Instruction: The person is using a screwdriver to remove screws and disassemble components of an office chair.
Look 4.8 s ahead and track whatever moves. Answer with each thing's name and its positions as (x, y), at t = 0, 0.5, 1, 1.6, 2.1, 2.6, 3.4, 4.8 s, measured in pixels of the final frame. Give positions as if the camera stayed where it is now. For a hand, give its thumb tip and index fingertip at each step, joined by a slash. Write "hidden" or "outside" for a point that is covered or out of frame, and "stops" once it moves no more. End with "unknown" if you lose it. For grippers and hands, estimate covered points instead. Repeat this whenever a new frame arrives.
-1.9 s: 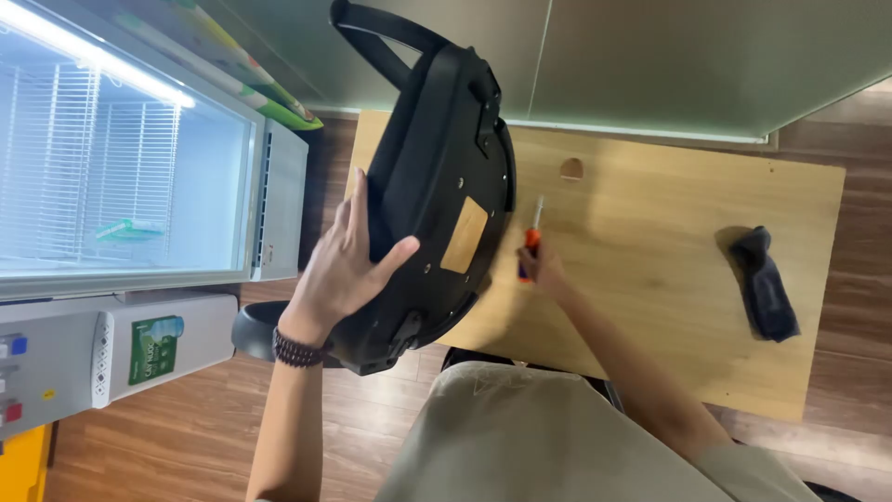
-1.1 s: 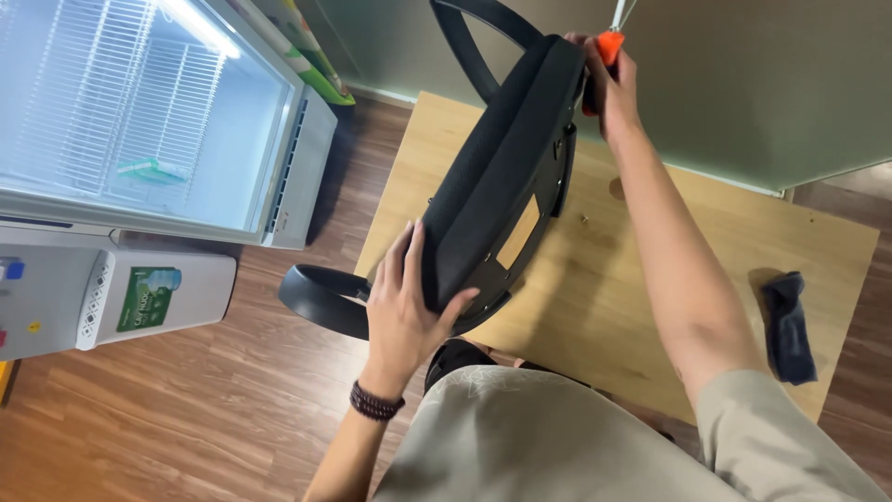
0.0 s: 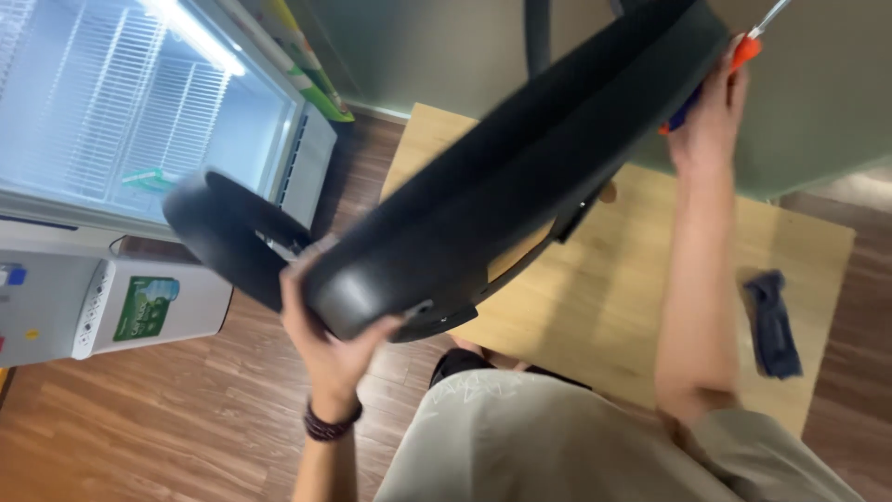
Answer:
black office chair seat with armrests: (509, 188) (707, 246) (745, 273) (735, 277) (737, 285) (755, 276) (738, 238) (732, 291)
orange and blue screwdriver: (743, 53) outside outside outside outside (739, 234) (724, 228) (704, 270)
armrest bracket screw: hidden (539, 259) (598, 251) (594, 254) (593, 258) hidden hidden hidden
left hand: (410, 319)/(328, 249) (572, 188)/(551, 122) (635, 219)/(641, 161) (627, 230)/(635, 164) (604, 218)/(600, 165) (551, 201)/(541, 178) (559, 246)/(565, 226) (471, 201)/(471, 204)
right hand: (732, 57)/(723, 31) outside outside outside outside (712, 246)/(726, 200) (697, 226)/(716, 198) (687, 269)/(685, 235)

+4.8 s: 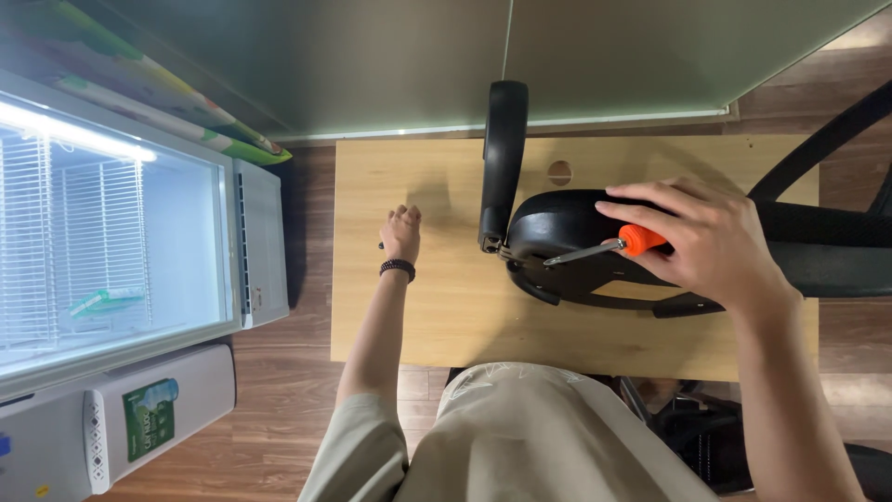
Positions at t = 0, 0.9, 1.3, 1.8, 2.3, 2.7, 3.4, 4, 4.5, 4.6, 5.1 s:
black office chair seat with armrests: (669, 254) (683, 250) (671, 236) (671, 235) (678, 240) (641, 247) (663, 236) (654, 222) (655, 226) (654, 216) (665, 232)
orange and blue screwdriver: (636, 240) (627, 230) (700, 223) (810, 269) (814, 252) (794, 180) (807, 105) (766, 90) (739, 108) (743, 107) (767, 125)
armrest bracket screw: hidden hidden hidden (541, 253) (547, 262) (518, 275) (532, 242) (530, 212) (529, 213) (527, 204) (542, 222)
left hand: (417, 217)/(418, 219) (439, 245)/(435, 223) (552, 295)/(486, 199) (546, 225)/(509, 151) (549, 217)/(512, 159) (517, 185)/(484, 156) (546, 133)/(496, 120) (514, 174)/(482, 130) (454, 196)/(452, 169) (421, 199)/(413, 181) (402, 235)/(405, 228)
right hand: (621, 243)/(606, 211) (605, 240)/(605, 204) (653, 227)/(674, 197) (764, 270)/(804, 227) (823, 239)/(827, 194) (775, 189)/(797, 133) (777, 136)/(802, 89) (729, 110)/(764, 78) (711, 126)/(754, 85) (711, 122)/(764, 82) (739, 141)/(779, 104)

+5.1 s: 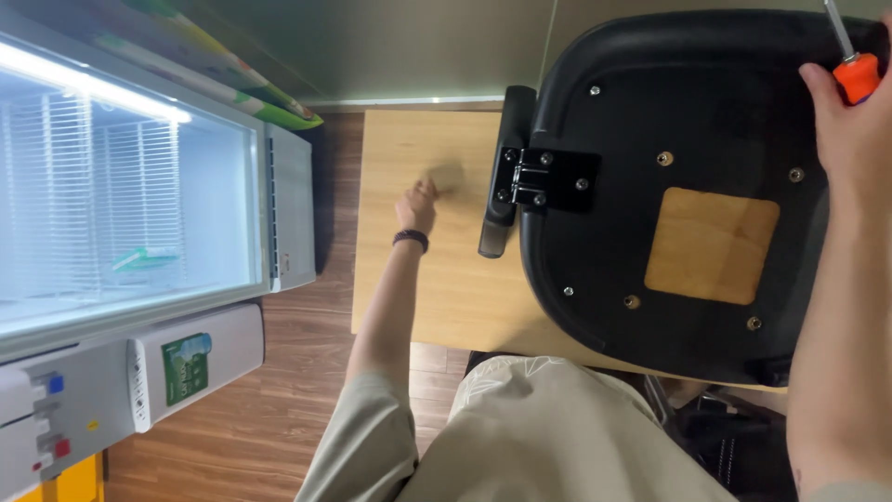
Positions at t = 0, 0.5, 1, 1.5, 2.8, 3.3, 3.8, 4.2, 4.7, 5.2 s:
black office chair seat with armrests: (718, 198) (739, 217) (746, 213) (757, 287) (802, 318) (801, 314) (808, 325) stops
orange and blue screwdriver: (856, 75) (875, 75) outside (852, 128) (646, 237) (672, 278) (655, 267) (647, 273) (634, 289) (627, 299)
armrest bracket screw: (581, 184) (596, 206) (598, 191) (583, 227) (581, 220) (579, 219) (622, 300) (620, 301) (625, 314) hidden
left hand: (428, 196)/(432, 189) (390, 146)/(382, 142) (500, 167)/(504, 137) (550, 212)/(498, 174) (489, 202)/(485, 183) (492, 199)/(487, 183) (496, 206)/(492, 189) (496, 205)/(491, 189) (496, 208)/(491, 190) (489, 208)/(487, 190)
right hand: (818, 95)/(874, 50) (831, 84)/(821, 90) (852, 84)/outside (822, 121)/outside (668, 275)/(673, 229) (698, 241)/(682, 235) (661, 264)/(674, 202) (648, 268)/(658, 209) (622, 293)/(607, 234) (609, 316)/(587, 272)

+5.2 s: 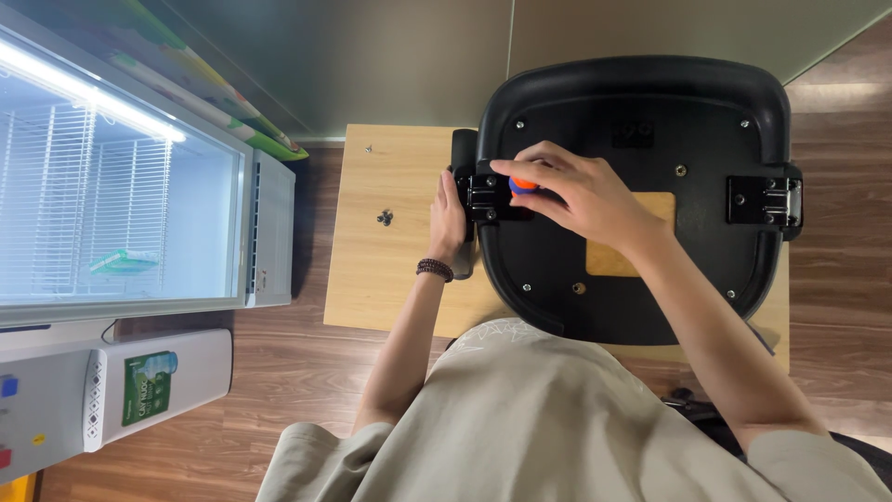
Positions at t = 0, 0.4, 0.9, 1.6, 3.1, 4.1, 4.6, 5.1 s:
left hand: (446, 173)/(448, 168) (449, 173)/(454, 167) (432, 175)/(450, 165) (436, 174)/(449, 167) (442, 175)/(450, 169) (441, 176)/(449, 168) (486, 181)/(449, 170) (482, 181)/(448, 171)
right hand: (514, 203)/(494, 163) (506, 198)/(505, 158) (507, 204)/(494, 153) (519, 193)/(519, 139) (513, 194)/(535, 161) (516, 194)/(534, 161) (534, 178)/(523, 137) (517, 178)/(509, 132)

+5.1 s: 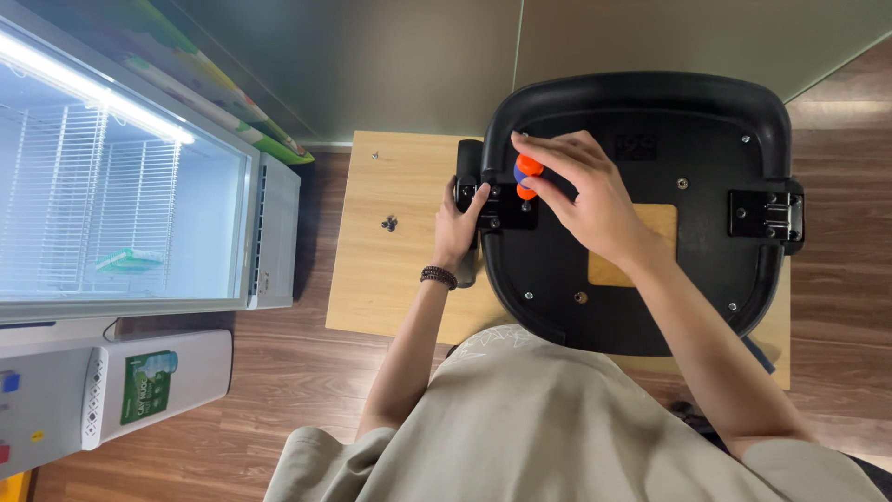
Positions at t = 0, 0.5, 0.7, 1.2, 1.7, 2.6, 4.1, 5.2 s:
right hand: (523, 186)/(516, 141) (518, 192)/(509, 161) (515, 187)/(506, 158) (524, 184)/(529, 162) (530, 190)/(535, 162) (546, 172)/(544, 154) (520, 180)/(539, 149) (526, 173)/(521, 154)

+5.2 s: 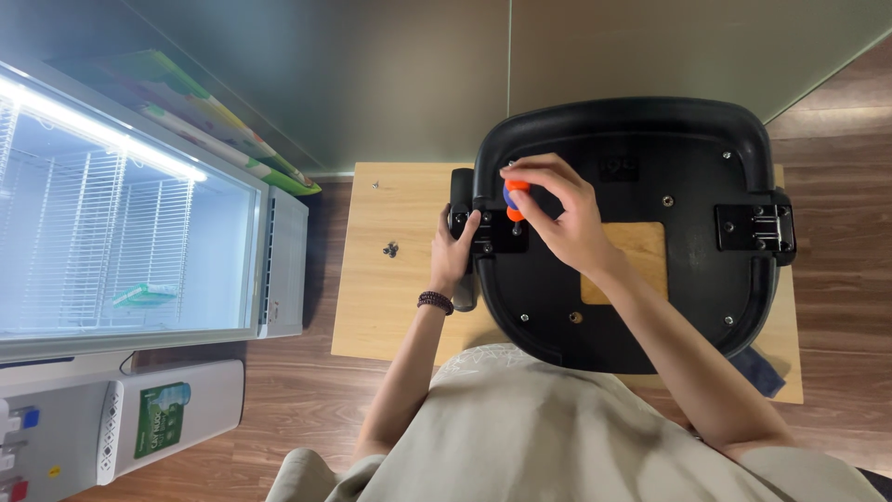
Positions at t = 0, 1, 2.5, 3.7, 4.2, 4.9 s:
left hand: (477, 214)/(448, 205) (477, 215)/(447, 206) (478, 217)/(447, 209) (516, 243)/(510, 219) (518, 236)/(512, 217) (520, 235)/(512, 222)
right hand: (512, 194)/(507, 177) (521, 193)/(514, 179) (529, 188)/(528, 159) (511, 206)/(526, 178) (515, 196)/(521, 179) (527, 186)/(519, 164)

